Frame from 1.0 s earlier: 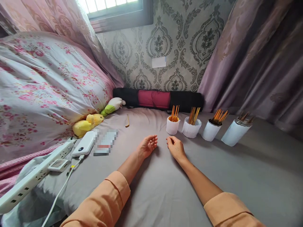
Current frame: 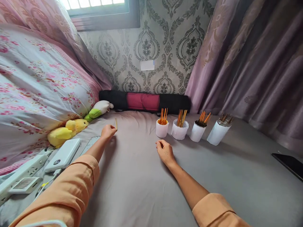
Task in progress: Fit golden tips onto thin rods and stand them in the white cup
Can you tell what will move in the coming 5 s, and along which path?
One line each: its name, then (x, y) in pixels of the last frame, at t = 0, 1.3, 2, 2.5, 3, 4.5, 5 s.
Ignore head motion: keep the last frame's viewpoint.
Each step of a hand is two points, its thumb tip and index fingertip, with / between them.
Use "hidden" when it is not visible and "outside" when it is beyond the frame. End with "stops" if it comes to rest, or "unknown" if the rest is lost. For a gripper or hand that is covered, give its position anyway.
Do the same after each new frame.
slender golden spoon-like tip: (116, 125) (116, 125) (116, 125) (116, 124) hidden (127, 125) (134, 129)

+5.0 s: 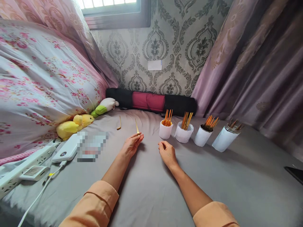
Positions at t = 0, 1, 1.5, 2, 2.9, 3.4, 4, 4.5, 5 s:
slender golden spoon-like tip: (137, 128) (146, 136) (155, 138) (161, 143) stops
left hand: (141, 137)/(140, 133) (151, 150)/(152, 146) (156, 156)/(159, 152) (162, 162)/(165, 159) (162, 164)/(164, 160) (160, 163)/(162, 159) (158, 164)/(161, 157) (159, 164)/(161, 156) (159, 163)/(160, 155)
right hand: (160, 143)/(158, 144) (161, 141)/(158, 143) (161, 136)/(158, 138) (162, 136)/(160, 138) (159, 138)/(157, 139) (159, 139)/(157, 139) (160, 139)/(157, 138) stops

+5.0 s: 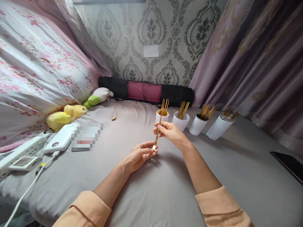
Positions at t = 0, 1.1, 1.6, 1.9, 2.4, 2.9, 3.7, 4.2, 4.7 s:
slender golden spoon-like tip: (158, 132) (160, 133) (162, 133) (163, 134) (162, 134) (163, 132) (166, 125) (174, 111) (177, 100)
left hand: (154, 151)/(156, 143) (155, 152)/(156, 145) (156, 153)/(157, 146) (156, 153)/(158, 146) (156, 152)/(156, 146) (154, 150)/(155, 144) (151, 143)/(153, 141) (147, 139)/(151, 138) (147, 138)/(151, 137)
right hand: (157, 126)/(154, 126) (164, 122)/(162, 118) (168, 118)/(169, 113) (169, 118)/(172, 112) (170, 118)/(172, 114) (174, 114)/(174, 113) (178, 107)/(178, 107) (190, 93)/(190, 92) (191, 85)/(191, 85)

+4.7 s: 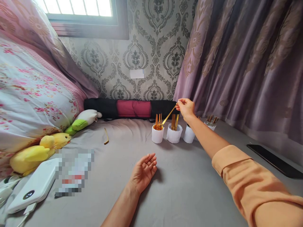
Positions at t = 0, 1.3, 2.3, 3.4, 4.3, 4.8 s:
slender golden spoon-like tip: (169, 114) (160, 122) stops
right hand: (178, 101)/(178, 101) (162, 112)/(160, 111) (162, 114)/(160, 113) (163, 113)/(161, 112) (167, 115)/(165, 114) (168, 118)/(167, 118)

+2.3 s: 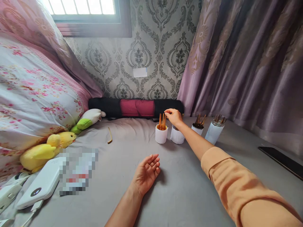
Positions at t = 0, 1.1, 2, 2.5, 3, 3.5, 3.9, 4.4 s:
right hand: (166, 113)/(164, 112) (167, 113)/(165, 112) (171, 114)/(169, 114) (173, 118)/(171, 117) (169, 125)/(168, 125) (156, 140)/(154, 141) (156, 145)/(154, 147) (155, 147)/(153, 148)

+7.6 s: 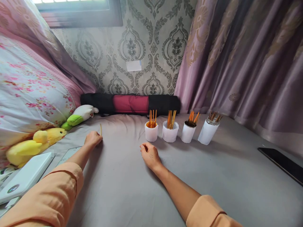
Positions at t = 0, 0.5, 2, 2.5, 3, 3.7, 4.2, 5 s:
slender golden spoon-like tip: (101, 131) (101, 131) hidden (100, 132) (102, 132) (105, 132) (110, 133) (119, 137)

